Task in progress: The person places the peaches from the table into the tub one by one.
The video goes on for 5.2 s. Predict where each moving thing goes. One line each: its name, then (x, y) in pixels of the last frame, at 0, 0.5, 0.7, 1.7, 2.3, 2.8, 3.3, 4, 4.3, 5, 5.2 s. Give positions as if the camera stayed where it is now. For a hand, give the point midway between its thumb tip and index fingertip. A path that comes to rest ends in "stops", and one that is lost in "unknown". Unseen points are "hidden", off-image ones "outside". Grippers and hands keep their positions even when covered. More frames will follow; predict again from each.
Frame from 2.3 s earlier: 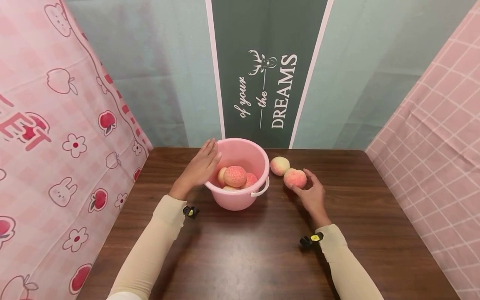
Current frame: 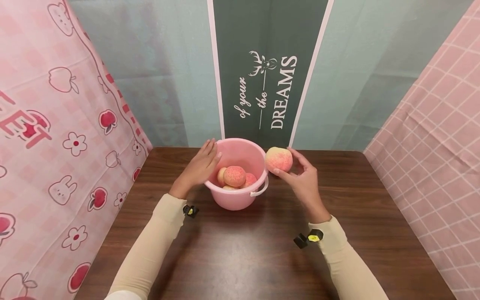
pink and yellow peach: (279, 160) (274, 159) (272, 158) (266, 154) (264, 153) (263, 152) (258, 150) (247, 159) stops
right hand: (288, 159) (283, 158) (280, 158) (274, 153) (271, 151) (270, 151) (265, 147) (264, 148) (268, 148) (281, 151) (283, 152)

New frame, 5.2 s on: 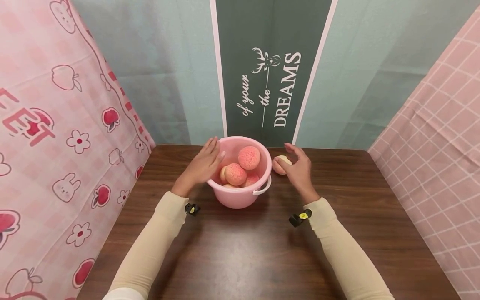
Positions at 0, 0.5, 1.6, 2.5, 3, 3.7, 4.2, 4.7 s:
right hand: (285, 151) (289, 156) (289, 162) (287, 162) (287, 163) (292, 164) (293, 161) (292, 155)

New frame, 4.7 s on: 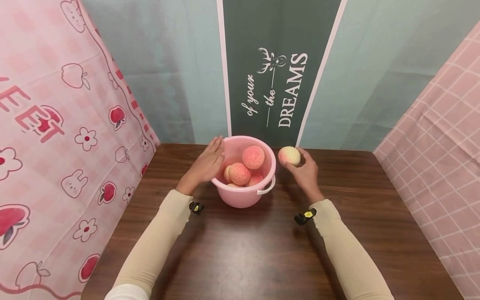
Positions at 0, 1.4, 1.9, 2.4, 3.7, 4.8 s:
pale yellow peach with pink blush: (289, 157) (288, 149) (280, 152) (271, 156) (252, 162) (238, 178)
right hand: (296, 155) (296, 147) (288, 152) (279, 155) (257, 163) (253, 168)

